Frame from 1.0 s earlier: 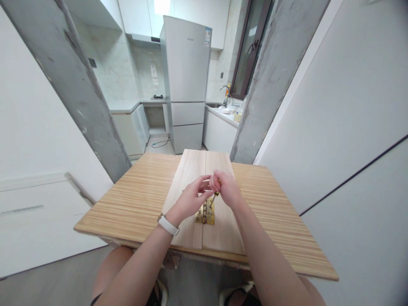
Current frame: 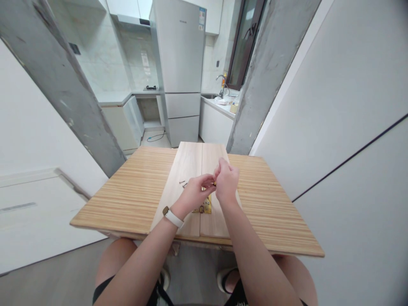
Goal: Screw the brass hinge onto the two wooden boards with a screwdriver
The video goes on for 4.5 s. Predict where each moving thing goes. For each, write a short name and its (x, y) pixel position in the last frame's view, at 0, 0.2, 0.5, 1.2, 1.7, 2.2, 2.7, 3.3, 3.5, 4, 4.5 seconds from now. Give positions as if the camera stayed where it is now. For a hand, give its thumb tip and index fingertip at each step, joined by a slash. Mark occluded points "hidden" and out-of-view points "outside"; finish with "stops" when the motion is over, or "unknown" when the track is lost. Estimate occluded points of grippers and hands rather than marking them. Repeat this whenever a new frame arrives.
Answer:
yellow and black screwdriver: (215, 184) (214, 182) (214, 183) (213, 183) (212, 183) (210, 177) (214, 177) (218, 178) (219, 178) (209, 185) (215, 179)
left hand: (214, 188)/(219, 180) (214, 185)/(216, 172) (214, 185)/(219, 178) (212, 192)/(219, 186) (216, 186)/(216, 176) (206, 186)/(211, 183) (212, 189)/(215, 173) (212, 188)/(218, 181) (210, 191)/(217, 187) (212, 188)/(215, 178) (215, 185)/(219, 179)
right hand: (220, 158)/(220, 174) (213, 157)/(223, 171) (208, 162)/(223, 172) (224, 166)/(220, 180) (206, 163)/(222, 171) (202, 166)/(205, 170) (216, 161)/(217, 177) (209, 163)/(211, 168) (214, 167)/(215, 174) (200, 161)/(213, 177) (215, 163)/(217, 170)

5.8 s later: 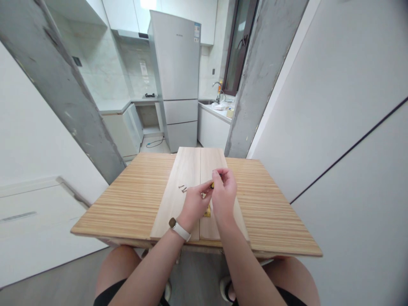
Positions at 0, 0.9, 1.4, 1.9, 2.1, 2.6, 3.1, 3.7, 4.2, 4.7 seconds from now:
yellow and black screwdriver: (212, 185) (210, 184) (209, 193) (212, 186) (212, 185) (220, 182) (212, 188) (213, 184) (213, 185) (210, 180)
left hand: (212, 193)/(219, 187) (211, 187)/(213, 178) (211, 192)/(217, 191) (213, 188)/(216, 174) (212, 187)/(215, 178) (212, 191)/(218, 189) (215, 189)/(218, 181) (214, 188)/(215, 185) (213, 189)/(212, 171) (212, 186)/(214, 178)
right hand: (214, 171)/(215, 174) (205, 162)/(212, 175) (217, 171)/(217, 179) (208, 163)/(222, 175) (209, 162)/(219, 176) (215, 172)/(215, 178) (207, 166)/(222, 178) (214, 169)/(215, 171) (211, 161)/(219, 176) (210, 166)/(211, 169)

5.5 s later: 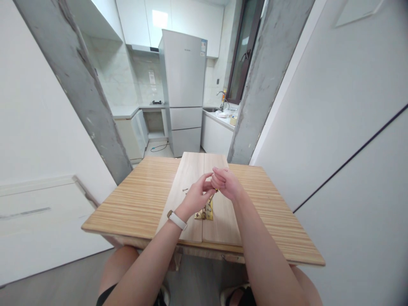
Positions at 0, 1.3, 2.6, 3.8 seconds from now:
left hand: (215, 192)/(217, 177) (216, 193)/(220, 183) (215, 191)/(214, 185) (216, 192)/(214, 188)
right hand: (213, 167)/(224, 182) (212, 168)/(215, 179) (213, 171)/(214, 172) (216, 171)/(215, 172)

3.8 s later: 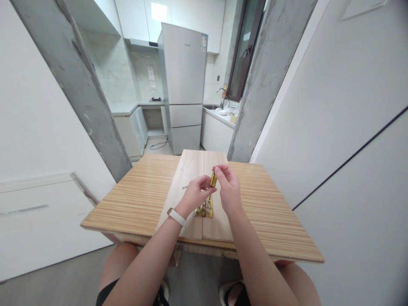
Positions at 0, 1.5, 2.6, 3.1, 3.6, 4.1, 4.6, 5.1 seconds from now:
left hand: (216, 190)/(214, 186) (215, 188)/(218, 184) (214, 188)/(216, 188) (216, 190)/(217, 182) (212, 186)/(213, 189) (215, 190)/(218, 182) (213, 189)/(211, 188) (208, 199)/(214, 194)
right hand: (216, 169)/(216, 170) (208, 171)/(211, 180) (210, 176)/(214, 178) (208, 167)/(215, 181) (209, 177)/(214, 175) (210, 164)/(218, 180) (209, 179)/(216, 176) (218, 181)/(216, 171)

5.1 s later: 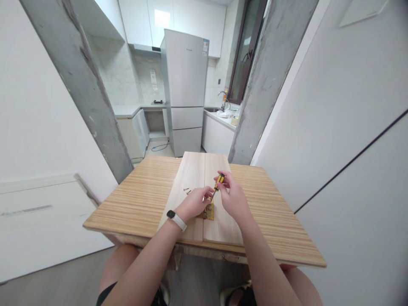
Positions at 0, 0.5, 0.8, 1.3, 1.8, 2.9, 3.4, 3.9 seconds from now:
yellow and black screwdriver: (218, 184) (227, 182) (232, 184) (241, 199) (232, 196) (203, 196) (202, 193) (201, 190)
brass hinge: (206, 211) (206, 211) (206, 211) (206, 211) (206, 211) (206, 211) (202, 207) (203, 200)
small dark screw: hidden hidden (213, 196) (187, 189) (186, 192) (184, 189) stops
left hand: (209, 201)/(215, 196) (210, 200)/(217, 198) (214, 198)/(216, 200) (187, 185)/(187, 188) (185, 194)/(185, 196) (181, 209)/(183, 210) (205, 243)/(208, 230) (209, 231)/(211, 223)
right hand: (219, 183)/(216, 173) (229, 181)/(228, 170) (235, 185)/(236, 173) (246, 198)/(249, 189) (236, 193)/(238, 187) (199, 184)/(201, 197) (196, 182)/(200, 196) (199, 173)/(198, 187)

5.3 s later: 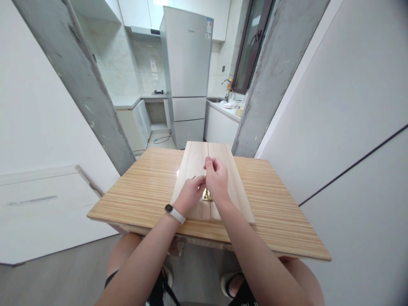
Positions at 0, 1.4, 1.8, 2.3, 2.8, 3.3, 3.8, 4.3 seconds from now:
yellow and black screwdriver: (207, 187) (208, 173) (207, 184) (207, 175) (207, 178) (208, 181) (209, 176) (209, 181)
right hand: (208, 158)/(206, 170) (202, 163)/(204, 171) (192, 163)/(204, 175) (200, 163)/(202, 168) (208, 164)/(210, 180) (197, 161)/(211, 173) (202, 166)/(204, 173) (197, 161)/(210, 174)

